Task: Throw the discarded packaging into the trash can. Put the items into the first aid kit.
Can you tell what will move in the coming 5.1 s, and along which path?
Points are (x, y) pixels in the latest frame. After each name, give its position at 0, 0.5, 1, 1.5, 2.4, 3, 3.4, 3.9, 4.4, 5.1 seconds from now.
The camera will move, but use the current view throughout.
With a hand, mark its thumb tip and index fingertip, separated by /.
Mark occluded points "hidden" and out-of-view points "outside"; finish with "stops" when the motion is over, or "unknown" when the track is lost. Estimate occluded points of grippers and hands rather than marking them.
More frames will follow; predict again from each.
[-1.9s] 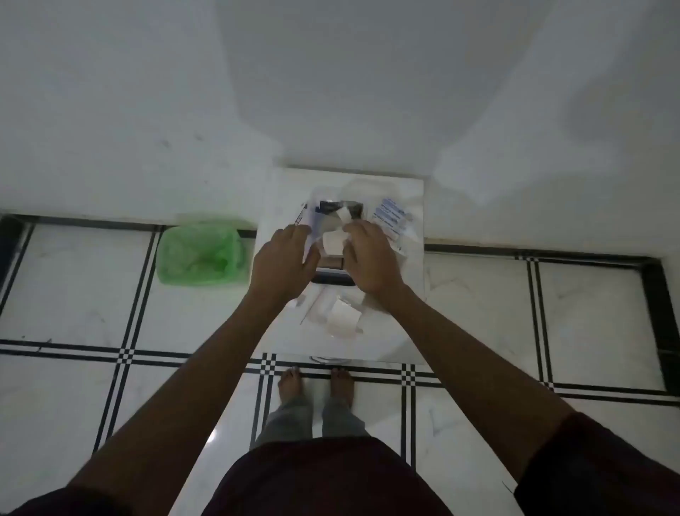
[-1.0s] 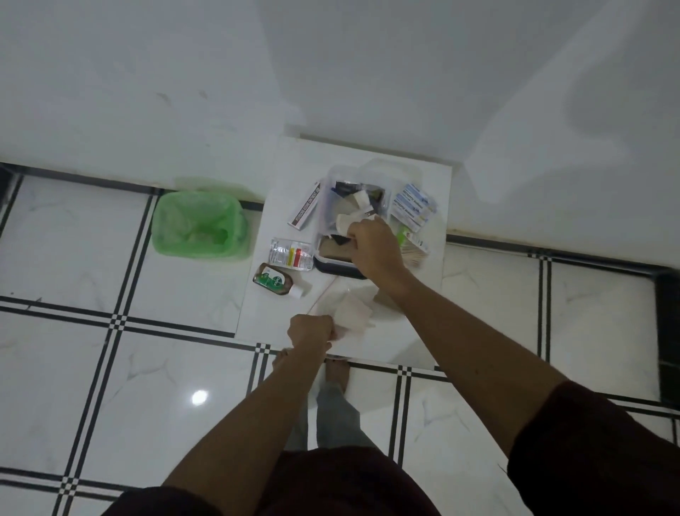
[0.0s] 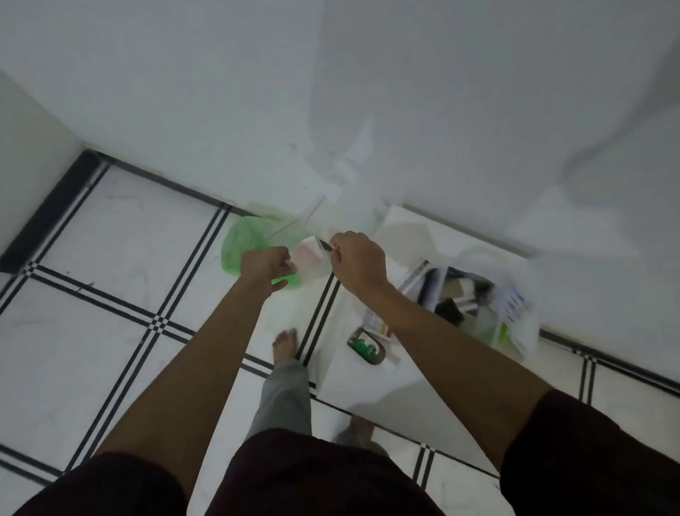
clear wrapper with pinkish paper: (305, 253) (263, 254) (276, 261) stops
white packaging scrap: (326, 245) (266, 238) hidden hidden hidden hidden hidden hidden hidden hidden
brown bottle with green label: (369, 348) (369, 348) (369, 348) (369, 348) (369, 348) (369, 350) (383, 349) (449, 329) (450, 342) (451, 340)
cotton swab jar with green lid: (510, 338) (510, 338) (510, 338) (510, 338) (505, 339) (501, 339) (505, 338) (518, 295) (470, 299) (462, 309)
left hand: (289, 260)/(289, 259) (239, 243)/(241, 241) (242, 251)/(241, 246) (311, 247)/(309, 240) (400, 363)/(411, 338) (348, 358)/(362, 349) (375, 365)/(387, 344) (446, 338)/(455, 319) (444, 333)/(435, 334) (388, 340)/(393, 315)
right hand: (341, 249)/(338, 248) (274, 245)/(271, 245) (268, 256)/(269, 254) (332, 252)/(335, 243) (519, 344)/(518, 323) (512, 365)/(510, 339) (506, 358)/(516, 333) (510, 316)/(529, 287) (471, 309)/(471, 283) (492, 291)/(496, 274)

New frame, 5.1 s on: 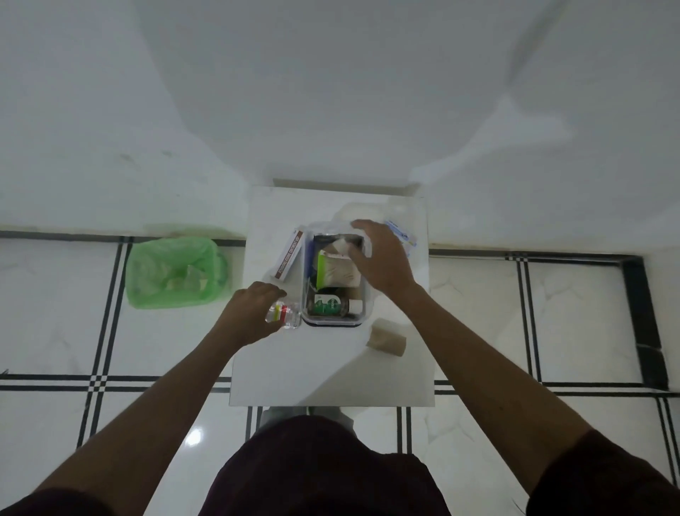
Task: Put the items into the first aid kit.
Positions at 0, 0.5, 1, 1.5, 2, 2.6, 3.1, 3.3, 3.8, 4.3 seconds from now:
slim white ointment carton: (288, 253) (291, 251) (278, 237) (344, 233) (345, 240) (342, 247) (338, 248) (337, 241) (324, 233) (326, 232)
bunch of blue and white adhesive bandages: (399, 233) (390, 236) (389, 238) (394, 242) (347, 271) (331, 293) (338, 303) stops
left hand: (280, 325)/(281, 298) (293, 268)/(275, 247) (280, 256)/(269, 260) (325, 242)/(329, 222) (328, 253)/(328, 243) (321, 265)/(321, 251) (317, 272)/(324, 259) (314, 273)/(325, 256) (311, 271)/(318, 254) (310, 273)/(316, 256)
right hand: (351, 244)/(353, 225) (397, 244)/(402, 222) (399, 241)/(399, 236) (408, 243)/(409, 240) (357, 272)/(357, 269) (337, 296)/(337, 283) (361, 259)/(367, 246) (364, 249)/(363, 243) (364, 250)/(359, 245) (361, 236)/(359, 236)

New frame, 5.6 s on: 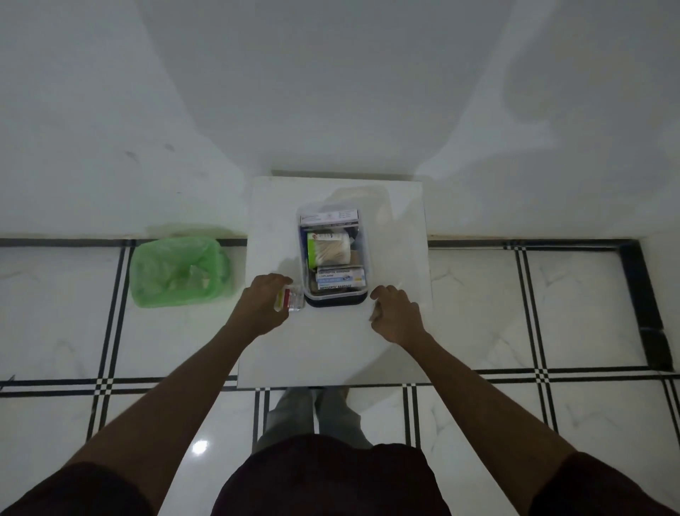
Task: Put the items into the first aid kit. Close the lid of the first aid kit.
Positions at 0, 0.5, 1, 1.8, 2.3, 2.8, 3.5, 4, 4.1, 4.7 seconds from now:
silver blister pack: (286, 298) (283, 297) (276, 233) (344, 250) (334, 241) (334, 241) (334, 241) hidden hidden hidden
tan bandage roll: (381, 311) (388, 290) (330, 272) (347, 275) (340, 269) (340, 269) (340, 269) hidden hidden hidden
black first aid lid: (337, 302) (337, 302) (337, 302) (337, 302) (337, 302) (339, 301) (397, 247) (338, 249) (334, 247) (327, 251)
left hand: (284, 316)/(287, 286) (285, 314)/(274, 286) (280, 260)/(264, 228) (331, 268)/(333, 231) (303, 262)/(299, 248) (306, 268)/(306, 249) (301, 263)/(308, 241) (299, 276)/(301, 238) (296, 277)/(302, 239) (301, 270)/(291, 257)
right hand: (376, 314)/(374, 297) (381, 301)/(388, 280) (331, 280)/(324, 261) (358, 285)/(358, 269) (388, 273)/(391, 263) (370, 283)/(365, 288) (398, 243)/(401, 240) (302, 281)/(313, 270) (298, 280)/(308, 269) (359, 267)/(363, 269)

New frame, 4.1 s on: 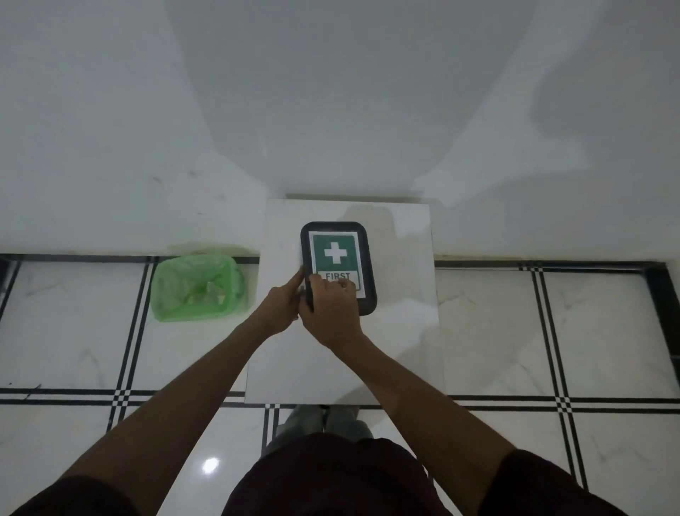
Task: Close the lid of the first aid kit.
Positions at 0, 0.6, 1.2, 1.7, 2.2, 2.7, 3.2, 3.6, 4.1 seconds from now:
left hand: (303, 295)/(310, 259) (308, 288)/(299, 276) (308, 298)/(299, 293) (302, 260)/(298, 281) (312, 262)/(297, 237) (319, 256)/(304, 232) (299, 227)/(303, 246) (300, 227)/(300, 247) (314, 268)/(302, 243)
right hand: (304, 298)/(314, 288) (364, 287)/(368, 288) (357, 284)/(368, 282) (357, 258)/(361, 272) (350, 262)/(366, 244) (337, 251)/(352, 228) (348, 219)/(347, 242) (351, 222)/(352, 241) (342, 271)/(354, 246)

